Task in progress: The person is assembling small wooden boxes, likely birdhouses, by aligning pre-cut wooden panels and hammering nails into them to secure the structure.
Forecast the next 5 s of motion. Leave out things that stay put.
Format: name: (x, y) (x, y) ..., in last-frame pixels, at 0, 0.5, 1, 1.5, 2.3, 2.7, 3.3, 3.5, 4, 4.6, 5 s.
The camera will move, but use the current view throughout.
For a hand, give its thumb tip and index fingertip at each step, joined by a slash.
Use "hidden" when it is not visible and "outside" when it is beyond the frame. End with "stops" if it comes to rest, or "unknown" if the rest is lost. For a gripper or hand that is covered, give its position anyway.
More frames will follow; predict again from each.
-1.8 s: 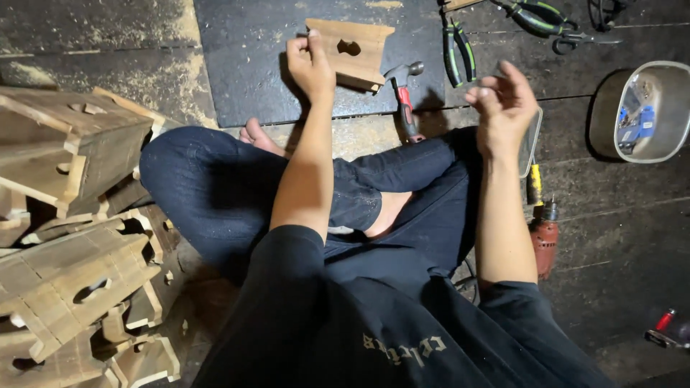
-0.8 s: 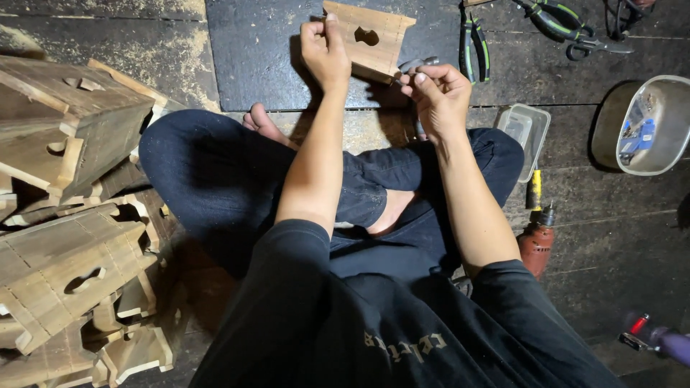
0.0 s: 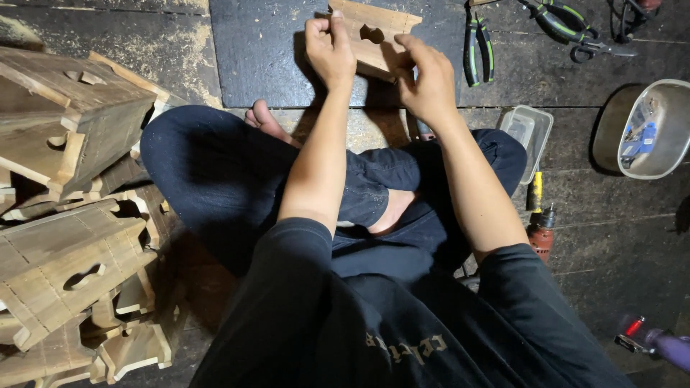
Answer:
left hand: (337, 16)/(334, 30) (337, 20)/(333, 30) (338, 16)/(336, 27) (336, 16)/(334, 28) (336, 20)/(335, 32) (338, 20)/(335, 28) (336, 20)/(335, 30) (337, 21)/(335, 30) (344, 24)/(325, 13) (345, 29)/(334, 24) (340, 29)/(344, 50)
right hand: (406, 74)/(397, 38) (403, 66)/(388, 33) (397, 65)/(386, 59) (397, 69)/(397, 65) (407, 73)/(392, 57) (404, 76)/(398, 37) (389, 62)/(382, 63) (402, 64)/(403, 59) (394, 69)/(397, 65) (406, 76)/(392, 61) (403, 71)/(400, 42)

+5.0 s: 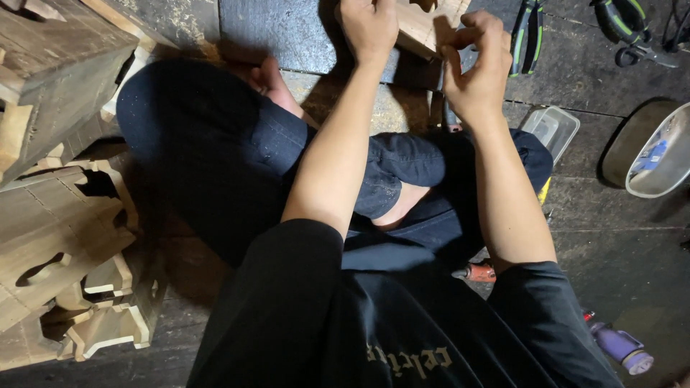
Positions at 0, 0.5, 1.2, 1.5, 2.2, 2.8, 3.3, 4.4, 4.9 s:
small wooden box with cut-out hole: (423, 19) (420, 6) outside (419, 2) (419, 4) (412, 6) stops
claw hammer with red and black handle: (446, 101) (446, 101) (446, 101) (446, 101) (446, 101) (466, 75) (467, 63) (484, 66) (494, 74)
left hand: outside/(382, 8) outside outside outside outside outside stops
right hand: (454, 53)/(466, 17) (444, 44)/(440, 22) (435, 44)/(432, 30) (451, 57)/(473, 22) (446, 61)/(454, 49) (466, 76)/(494, 33) (469, 90)/(479, 64) (482, 106)/(489, 83) (491, 116)/(494, 97)

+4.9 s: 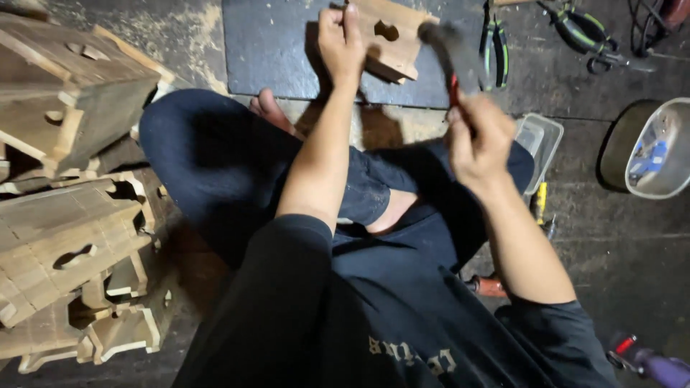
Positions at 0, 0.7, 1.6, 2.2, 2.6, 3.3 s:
small wooden box with cut-out hole: (387, 39) (383, 40) (389, 31) (387, 28) (388, 26) (366, 29)
claw hammer with red and black handle: (454, 80) (485, 88) (463, 76) (442, 80) (464, 86) (452, 104)
left hand: (353, 12)/(348, 21) (350, 15)/(344, 23) (355, 4)/(352, 14) (352, 5)/(348, 11) (352, 5)/(347, 11) (401, 1)/outside
right hand: (455, 115)/(453, 98) (467, 117)/(466, 97) (448, 106)/(449, 86) (436, 111)/(430, 85) (444, 113)/(442, 99) (428, 121)/(441, 96)

